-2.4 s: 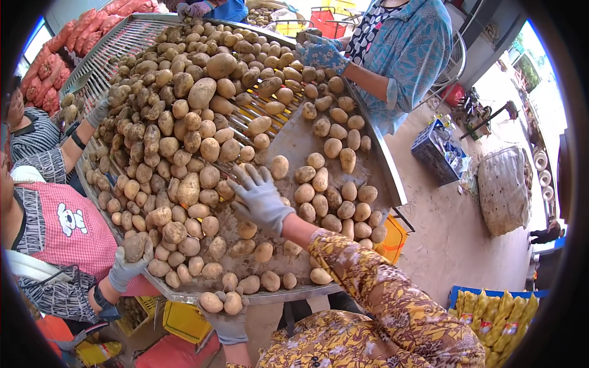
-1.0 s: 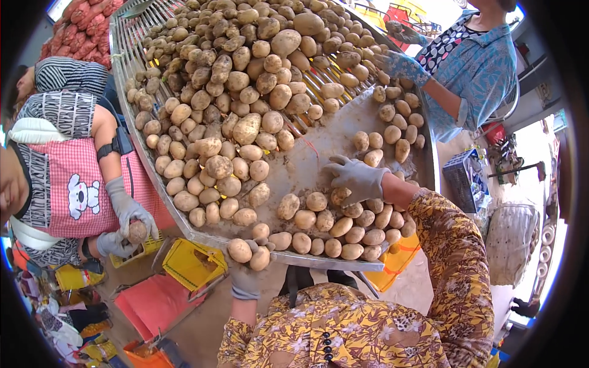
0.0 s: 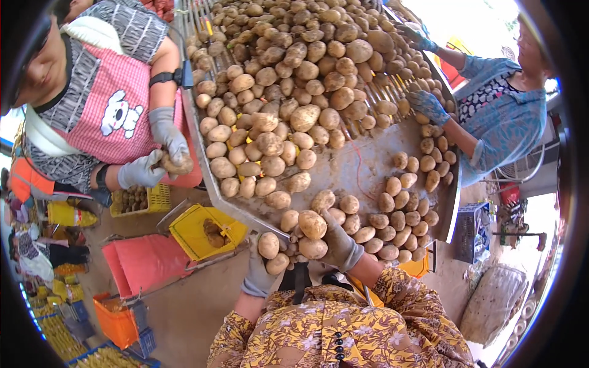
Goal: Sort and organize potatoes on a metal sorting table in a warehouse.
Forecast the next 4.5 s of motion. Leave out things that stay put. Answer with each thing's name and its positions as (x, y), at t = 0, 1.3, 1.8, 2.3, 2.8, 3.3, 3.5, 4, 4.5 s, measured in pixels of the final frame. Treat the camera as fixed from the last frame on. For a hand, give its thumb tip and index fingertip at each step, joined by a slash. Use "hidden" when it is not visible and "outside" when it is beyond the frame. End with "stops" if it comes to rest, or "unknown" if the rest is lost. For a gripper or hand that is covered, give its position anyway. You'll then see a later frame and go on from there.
pair of smooth potatoes: (272, 254) (222, 247) hidden hidden hidden hidden hidden hidden hidden
dirt-patched potato: hidden hidden hidden hidden hidden hidden hidden (180, 246) (142, 191)
left hand: (244, 236)/(278, 242) (203, 244)/(206, 245) (213, 232)/(211, 232) (218, 228)/(214, 229) (222, 218)/(218, 218) (220, 219)/(217, 219) (219, 221)/(215, 219) (194, 255)/(164, 235) (133, 245)/(135, 242)
right hand: (324, 207)/(297, 219) (293, 226)/(288, 199) (298, 224)/(291, 199) (301, 225)/(294, 200) (304, 227)/(297, 201) (302, 224)/(295, 200) (302, 224)/(294, 200) (296, 218)/(290, 194) (292, 220)/(289, 195)

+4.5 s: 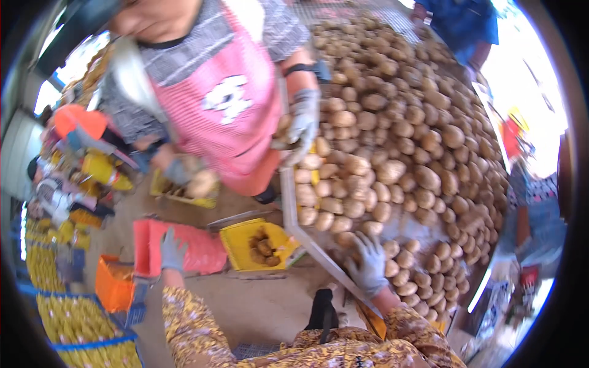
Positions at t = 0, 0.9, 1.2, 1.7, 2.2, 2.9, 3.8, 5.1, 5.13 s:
large rough pale potato: (390, 171) (390, 171) (383, 162) (350, 203) (247, 250) hidden hidden hidden hidden
left hand: (174, 232)/(176, 230) (366, 257)/(372, 236) (383, 175)/(381, 152) (343, 197)/(349, 187) (237, 237)/(245, 233) (375, 225)/(380, 214) (325, 223)/(327, 210) (377, 285)/(386, 255) (378, 287)/(388, 257)
right hand: (351, 259)/(356, 236) (376, 293)/(385, 279) (375, 292)/(382, 279) (376, 292)/(382, 282) (376, 290)/(382, 279) (376, 291)/(381, 281) (406, 251)/(417, 238) (383, 279)/(392, 255) (384, 281)/(394, 257)

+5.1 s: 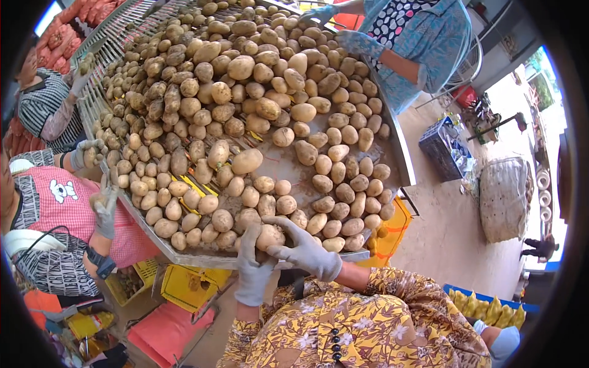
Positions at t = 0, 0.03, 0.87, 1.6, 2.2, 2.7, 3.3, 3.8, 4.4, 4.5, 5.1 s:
round tan potato: (270, 238) (273, 238) (321, 285) hidden hidden hidden hidden hidden hidden hidden hidden
pair of oval potatoes: hidden hidden hidden hidden (193, 234) (191, 268) (185, 311) hidden hidden hidden hidden
pair of brown potatoes: hidden hidden hidden hidden hidden (240, 221) (224, 284) hidden hidden hidden hidden
large smooth oval potato: (247, 162) (247, 162) (247, 162) (247, 162) (247, 162) (247, 162) (247, 162) (247, 162) (259, 160) (252, 168) (185, 282)
left hand: (277, 251)/(256, 223) (280, 251)/(259, 224) (320, 291)/(309, 276) (213, 212)/(207, 195) (176, 218)/(195, 213) (170, 256)/(189, 247) (166, 310)/(175, 295) (168, 302)/(165, 297) (259, 162)/(251, 146) (240, 159)/(252, 153) (163, 278)/(183, 265)
right hand: (266, 249)/(264, 218) (269, 249)/(267, 218) (323, 267)/(310, 265) (233, 226)/(234, 219) (237, 220)/(237, 206) (228, 218)/(229, 213) (205, 273)/(208, 282) (233, 251)/(230, 253) (278, 237)/(271, 236) (291, 224)/(286, 221) (251, 204)/(243, 186)

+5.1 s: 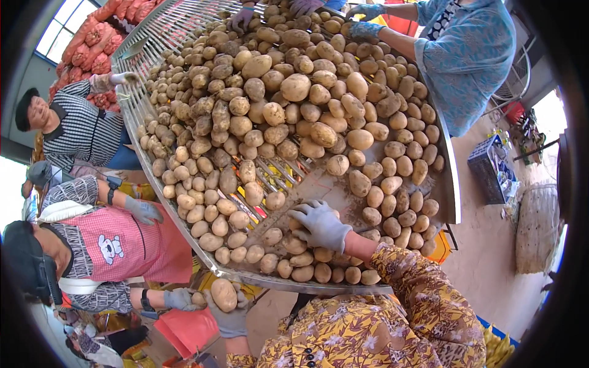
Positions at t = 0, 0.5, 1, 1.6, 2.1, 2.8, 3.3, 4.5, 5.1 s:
yellow mesh bag: (204, 282) (204, 282) (204, 282) (220, 293) (218, 296) (248, 286) (243, 287) (285, 328) (360, 358)
large smooth oval potato: (224, 294) (247, 327) (235, 297) hidden hidden hidden hidden hidden hidden
left hand: (203, 289)/(224, 279) (227, 327)/(243, 315) (212, 310)/(211, 305) (202, 285)/(213, 291) (208, 283)/(201, 283) (257, 317)/(262, 313) (224, 299)/(217, 284) (246, 335)/(249, 336) (319, 356)/(327, 358)
right hand: (297, 228)/(290, 210) (258, 202)/(254, 175) (271, 227)/(265, 213) (220, 278)/(228, 278) (220, 273)/(223, 285) (225, 274)/(227, 281) (209, 298)/(210, 292) (295, 343)/(296, 343) outside

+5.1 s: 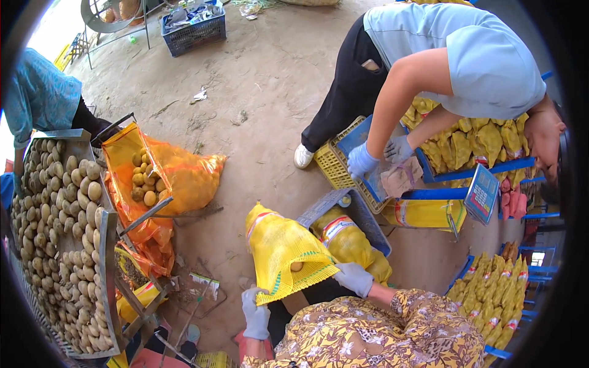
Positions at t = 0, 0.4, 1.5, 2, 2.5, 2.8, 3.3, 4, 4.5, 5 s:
yellow mesh bag: (283, 250) (308, 202) hidden hidden hidden hidden hidden hidden hidden hidden
smooth golden potato: hidden hidden hidden hidden (49, 215) (52, 216) (97, 295) (111, 291) (109, 283) hidden
left hand: (263, 302)/(266, 294) (294, 239)/(296, 231) (121, 282)/(109, 275) (91, 263)/(85, 260) (75, 219)/(68, 215) (56, 216)/(47, 215) (92, 292)/(96, 294) (117, 282)/(102, 289) (113, 274)/(101, 282) (87, 278)/(86, 287)
right hand: (332, 273)/(332, 275) (351, 230)/(351, 232) (132, 192)/(132, 176) (102, 171)/(103, 152) (103, 178)/(100, 159) (98, 182)/(92, 165) (68, 170)/(61, 160) (57, 220)/(50, 215) (56, 227)/(53, 210) (84, 273)/(72, 253)

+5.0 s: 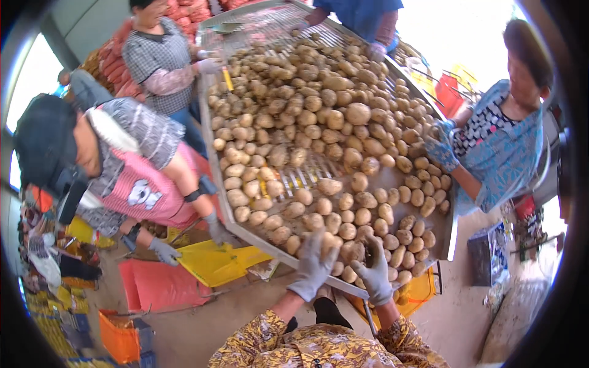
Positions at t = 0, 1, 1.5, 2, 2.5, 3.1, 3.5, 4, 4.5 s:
smooth pale potato: hidden hidden hidden (313, 242) (346, 286) (353, 283) (288, 266) (206, 264) hidden
left hand: (339, 250)/(324, 232) (172, 280)/(178, 279) (339, 270)/(343, 253) (303, 225)/(318, 227) (339, 285)/(347, 268) (338, 273)/(336, 250) (280, 251)/(296, 250) (196, 255)/(204, 252) (319, 267)/(321, 246)
right hand: (350, 264)/(366, 235) (314, 341)/(317, 333) (355, 346)/(356, 341) (382, 313)/(385, 307) (361, 276)/(345, 267) (367, 272)/(351, 266) (358, 271)/(356, 260) (364, 277)/(363, 270) (389, 286)/(394, 277)

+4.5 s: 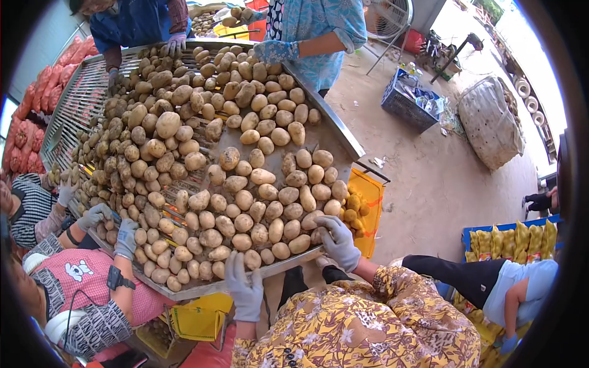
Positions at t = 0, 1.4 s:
large round potato: (168, 124) (201, 220)
left hand: (251, 271)/(233, 256) (179, 230)/(192, 207)
right hand: (320, 231)/(317, 221) (315, 189)/(316, 173)

